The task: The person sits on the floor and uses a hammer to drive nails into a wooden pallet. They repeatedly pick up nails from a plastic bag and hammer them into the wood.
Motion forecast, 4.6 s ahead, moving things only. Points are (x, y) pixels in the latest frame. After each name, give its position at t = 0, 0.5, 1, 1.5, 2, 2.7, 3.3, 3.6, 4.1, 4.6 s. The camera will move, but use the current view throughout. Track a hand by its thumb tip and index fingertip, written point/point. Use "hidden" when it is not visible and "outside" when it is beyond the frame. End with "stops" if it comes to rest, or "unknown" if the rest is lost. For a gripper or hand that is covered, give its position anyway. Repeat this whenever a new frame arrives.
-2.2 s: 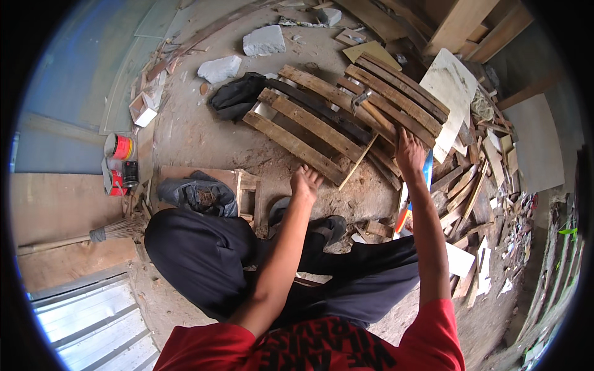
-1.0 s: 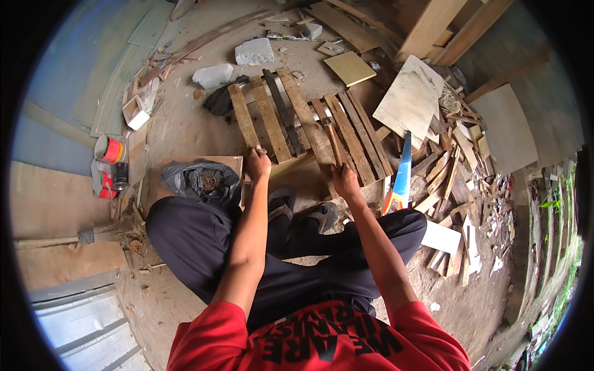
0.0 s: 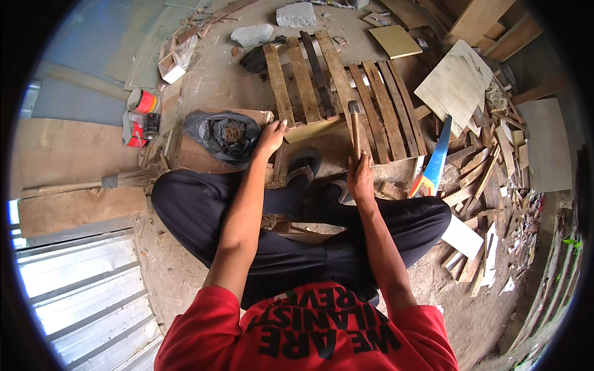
claw hammer with wooden handle: (356, 133) (362, 130) (360, 132) (362, 131) (358, 131) (351, 133) (352, 133) (331, 134) (321, 135) (320, 138)
dark grey plastic bag of nails: (225, 135) (209, 134) (216, 136) stops
left hand: (287, 120)/(285, 130) (246, 105)/(257, 109) (272, 122)/(280, 124) (278, 123)/(280, 120) (306, 114)/(302, 112) (309, 115)/(304, 114) (311, 118)/(307, 115) stops
right hand: (351, 159)/(361, 151) (354, 157)/(361, 154) (352, 159)/(362, 152) (352, 156)/(361, 152) (350, 157)/(358, 154) (348, 160)/(357, 153) (347, 161)/(355, 155) (328, 164)/(335, 159) (320, 164)/(328, 160) (320, 164)/(328, 161)

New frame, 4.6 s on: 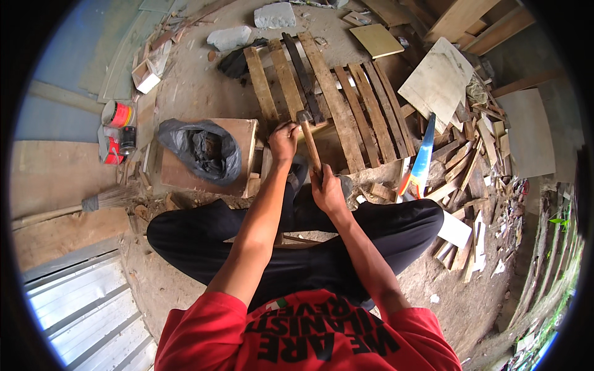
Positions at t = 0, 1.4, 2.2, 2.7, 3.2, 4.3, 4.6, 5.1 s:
left hand: (297, 127)/(296, 123) (297, 127)/(295, 122) (301, 135)/(300, 127) (298, 140)/(301, 126) stops

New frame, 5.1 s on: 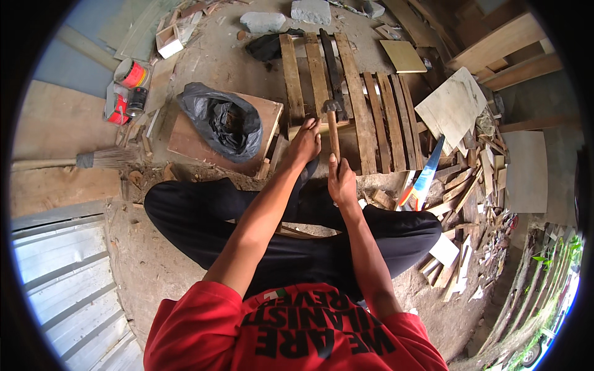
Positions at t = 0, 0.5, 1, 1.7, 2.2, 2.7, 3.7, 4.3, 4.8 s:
claw hammer with wooden handle: (333, 133) (339, 129) (335, 139) (335, 139) (341, 131) (336, 139) (340, 133) (349, 122) (396, 103)
left hand: (316, 132)/(319, 119) (302, 134)/(296, 107) (302, 137)/(296, 108) (303, 142)/(297, 109) stops
right hand: (333, 157)/(337, 167) (334, 155)/(335, 168) (338, 157)/(336, 169) (335, 157)/(334, 170) (340, 155)/(336, 168) (338, 156)/(336, 170) (338, 155)/(335, 170) (342, 150)/(337, 163) (372, 138)/(356, 148)

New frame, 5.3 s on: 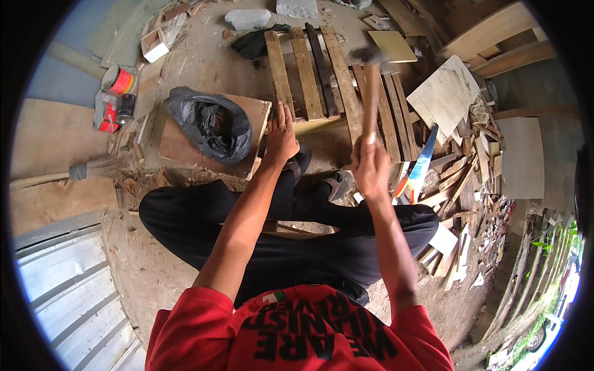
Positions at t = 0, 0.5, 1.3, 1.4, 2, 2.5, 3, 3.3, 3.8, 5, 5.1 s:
claw hammer with wooden handle: (371, 100) (339, 148) (363, 128) (413, 100) (355, 154) (332, 148) (323, 151) (323, 154) (331, 151) (333, 158) (336, 156)
left hand: (292, 139)/(284, 107) (292, 138)/(286, 103) (291, 139)/(286, 106) (291, 140)/(286, 106) (295, 139)/(288, 108) (208, 123)/(207, 117) (221, 131)/(218, 125) (227, 128)/(223, 118) (225, 126)/(221, 118) (200, 128)/(196, 125) (195, 124)/(192, 122)
right hand: (368, 137)/(355, 154) (342, 166)/(340, 179) (363, 156)/(349, 173) (404, 138)/(373, 146) (351, 178)/(342, 194) (324, 172)/(328, 190) (316, 175)/(324, 189) (317, 175)/(323, 188) (322, 172)/(329, 185) (320, 174)/(327, 197) (323, 174)/(323, 197)

